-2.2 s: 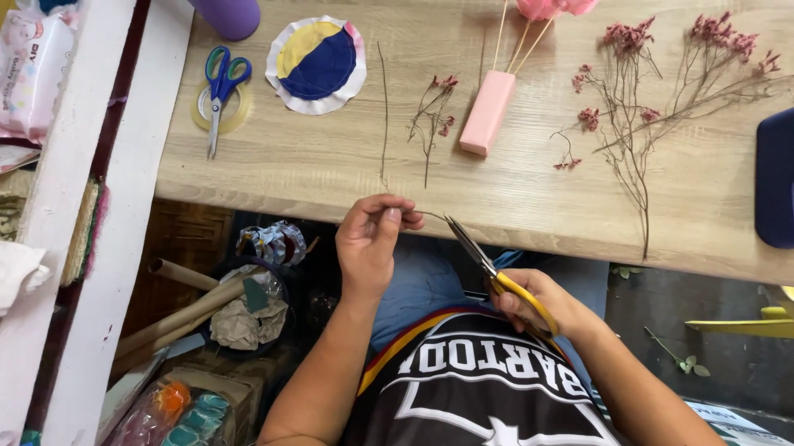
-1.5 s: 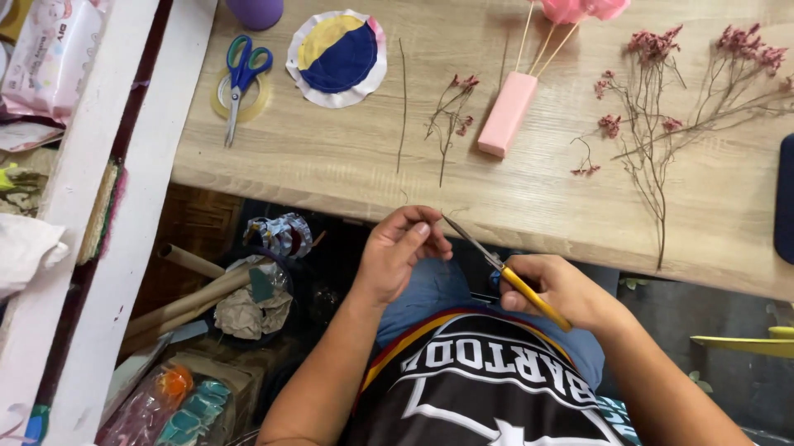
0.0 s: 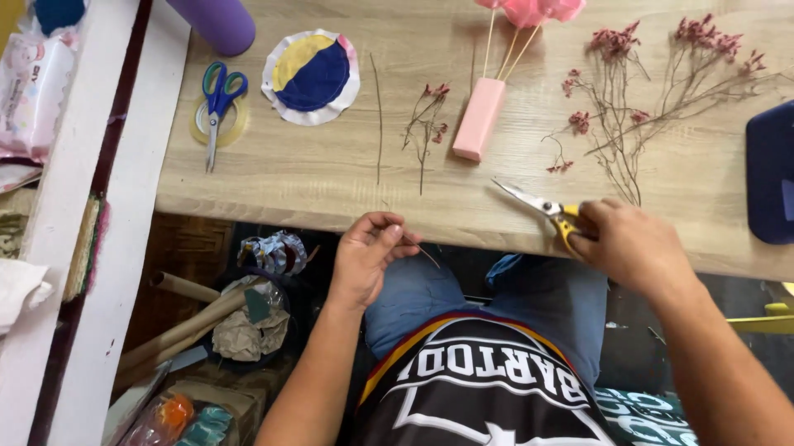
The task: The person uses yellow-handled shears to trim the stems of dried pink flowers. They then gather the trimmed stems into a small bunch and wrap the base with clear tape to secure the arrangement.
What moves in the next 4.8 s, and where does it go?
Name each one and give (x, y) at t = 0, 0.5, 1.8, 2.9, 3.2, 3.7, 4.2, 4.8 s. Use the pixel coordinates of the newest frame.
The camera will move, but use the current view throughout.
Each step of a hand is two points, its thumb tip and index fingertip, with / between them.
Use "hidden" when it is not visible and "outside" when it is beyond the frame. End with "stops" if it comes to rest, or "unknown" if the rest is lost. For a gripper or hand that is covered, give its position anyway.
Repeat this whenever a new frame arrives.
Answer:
yellow-handled shears: (556, 213) (487, 241) (504, 224) (490, 259) (490, 255) (494, 218) (495, 199) (502, 206)
small sprig bunch of dried pink flowers: (427, 125) (427, 125) (427, 125) (427, 125) (427, 125) (427, 125) (427, 125) (434, 71)
thin bare stem piece: (424, 253) (462, 235) (471, 234) (451, 208) (447, 207) (367, 163) (415, 103) (415, 52)
left hand: (400, 230)/(400, 223) (453, 213)/(451, 194) (472, 236)/(474, 229) (447, 210)/(445, 194) (445, 208)/(443, 191) (364, 174)/(366, 170) (422, 115)/(409, 118) (420, 60)/(410, 66)
right hand: (570, 238)/(585, 226) (471, 267)/(477, 249) (475, 252)/(476, 254) (475, 277)/(508, 275) (474, 276)/(501, 279) (501, 247)/(522, 222) (514, 202)/(528, 187) (480, 140)/(484, 127)

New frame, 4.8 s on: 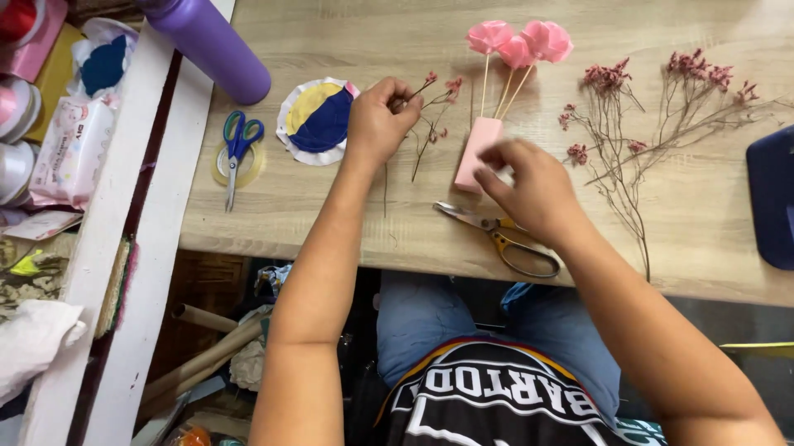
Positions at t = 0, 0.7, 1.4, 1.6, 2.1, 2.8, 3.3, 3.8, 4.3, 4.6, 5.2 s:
small sprig bunch of dried pink flowers: (431, 111) (424, 89) (413, 115) (389, 105) (398, 107) (370, 77) (460, 111) (476, 134) (481, 136) (481, 137) (479, 129)
thin bare stem piece: (413, 94) (405, 71) (395, 98) (372, 88) (381, 93) (347, 68) (432, 107) (434, 133) (433, 146) (432, 150) (435, 152)
forked bare twig: hidden hidden hidden hidden (445, 145) (443, 152) (409, 211) hidden hidden hidden hidden
left hand: (419, 101)/(409, 107) (412, 80)/(401, 89) (400, 113)/(389, 119) (378, 105)/(370, 110) (391, 105)/(381, 113) (360, 93)/(363, 97) (433, 125)/(429, 116) (447, 154)/(442, 141) (455, 162)/(446, 155) (457, 167)/(447, 158) (461, 161)/(452, 155)
right hand: (478, 173)/(482, 160) (457, 127)/(453, 133) (482, 87)/(483, 101) (492, 101)/(490, 112) (486, 110)/(480, 121) (454, 143)/(447, 136) (424, 151)/(425, 150) (463, 149)/(464, 145) (471, 162)/(473, 155) (469, 165)/(470, 154) (459, 185)/(463, 179)

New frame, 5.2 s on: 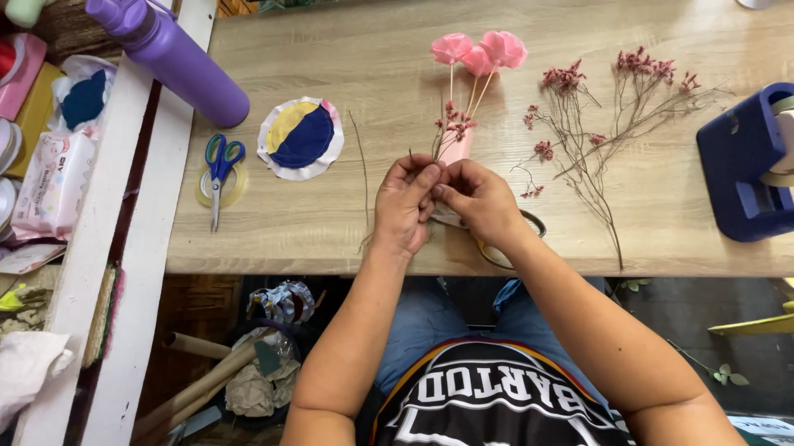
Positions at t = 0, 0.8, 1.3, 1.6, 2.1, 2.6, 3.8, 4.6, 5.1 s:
small sprig bunch of dried pink flowers: (449, 134) (460, 150) (467, 153) (471, 156) (464, 153) (463, 154) (470, 160) (469, 165) (500, 174)
left hand: (435, 165)/(427, 160) (441, 177)/(438, 170) (441, 185)/(438, 174) (445, 187)/(439, 176) (446, 186)/(441, 182) (444, 189)/(436, 186) (442, 188)/(442, 179) (437, 185)/(439, 178) (465, 194)/(466, 188)
right hand: (437, 189)/(440, 182) (440, 181)/(441, 166) (448, 182)/(449, 178) (457, 182)/(459, 177) (461, 185)/(464, 181) (456, 183)/(460, 177) (452, 196)/(454, 188) (537, 169)/(543, 151) (474, 189)/(480, 181)

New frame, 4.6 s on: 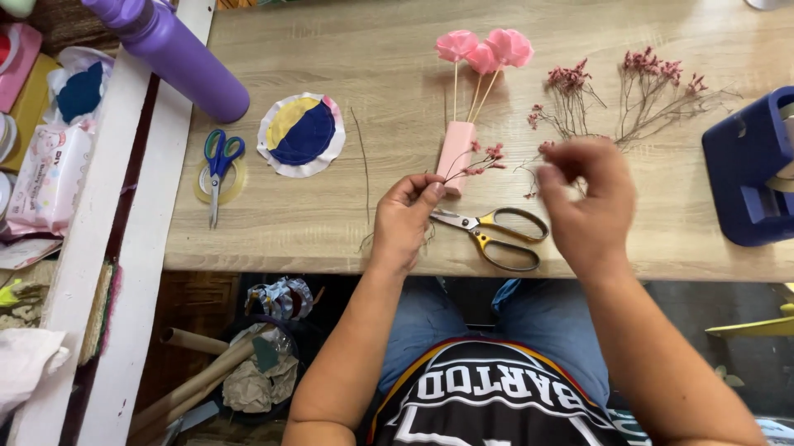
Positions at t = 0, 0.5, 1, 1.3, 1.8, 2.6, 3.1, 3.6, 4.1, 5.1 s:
small sprig bunch of dried pink flowers: (474, 165) (506, 175) (503, 178) (472, 165) (448, 156) (494, 142) (540, 155) (534, 166) (536, 161) (540, 212)
left hand: (441, 184)/(443, 177) (470, 194)/(471, 188) (474, 199)/(476, 195) (450, 200)/(446, 181) (428, 180)/(426, 174) (466, 174)/(464, 166) (497, 187)/(499, 180) (497, 190)/(493, 178) (496, 199)/(492, 187) (491, 208)/(491, 203)
right hand: (544, 170)/(551, 152) (480, 190)/(486, 181) (498, 199)/(507, 186) (793, 166)/outside outside outside (515, 203)/(519, 193) (505, 187)/(511, 186) (498, 192)/(508, 187) (498, 210)/(503, 199)

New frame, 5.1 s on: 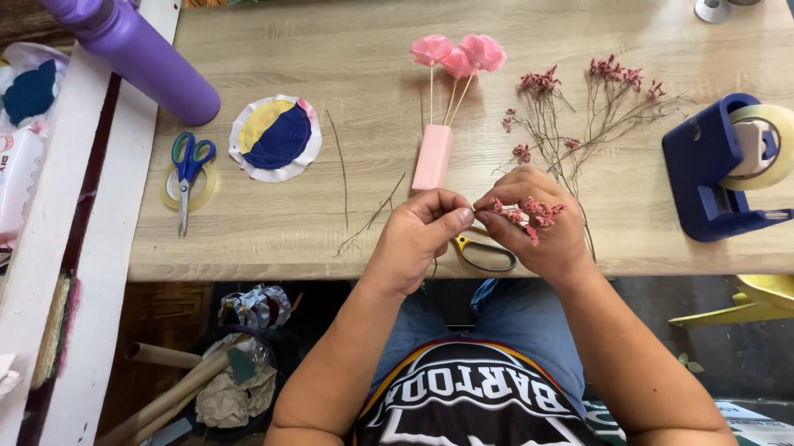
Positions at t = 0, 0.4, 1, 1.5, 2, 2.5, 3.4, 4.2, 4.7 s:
small sprig bunch of dried pink flowers: (516, 214) (515, 224) (505, 198) (505, 201) (496, 216) (516, 187) (526, 225) (494, 196) (521, 211)
left hand: (470, 211)/(469, 206) (475, 238)/(475, 235) (481, 230)/(477, 220) (475, 232)/(472, 234) (472, 249)/(471, 248) (476, 226)/(473, 216) (483, 234)/(480, 224) (486, 252)/(478, 229) (484, 244)/(486, 243)
right hand: (476, 213)/(480, 202) (481, 239)/(489, 230) (479, 222)/(500, 220) (477, 233)/(491, 229) (473, 249)/(484, 244) (478, 222)/(504, 230) (482, 221)/(493, 221) (486, 235)/(502, 234) (484, 237)/(492, 235)

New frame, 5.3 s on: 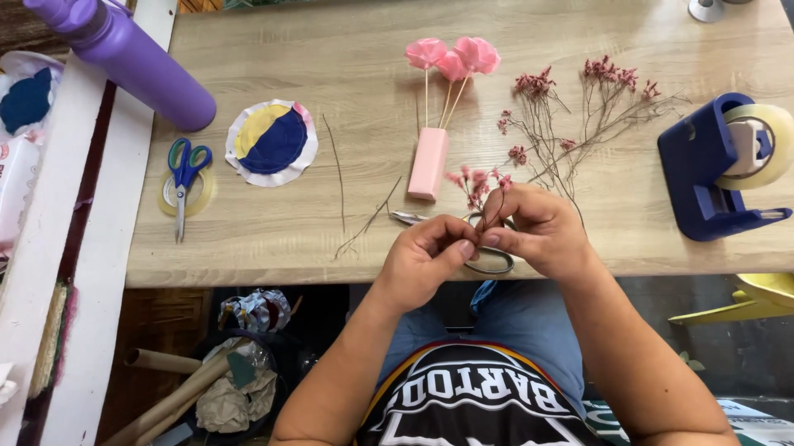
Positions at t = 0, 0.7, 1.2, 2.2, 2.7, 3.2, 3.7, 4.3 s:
small sprig bunch of dried pink flowers: (481, 198) (486, 193) (521, 212) (521, 207) (487, 201) (519, 200) (430, 165) (363, 161)
left hand: (473, 242)/(480, 235) (473, 248)/(480, 242) (481, 243)/(484, 241) (481, 250)/(475, 231) (484, 247)/(481, 243) (485, 246)/(477, 242) (438, 216)/(437, 211) (385, 202)/(384, 198)
right hand: (480, 237)/(489, 231) (478, 242)/(491, 238) (477, 238)/(488, 235) (475, 243)/(486, 238) (477, 248)/(489, 235) (471, 239)/(490, 238) (487, 254)/(490, 231) (484, 289)/(478, 268)

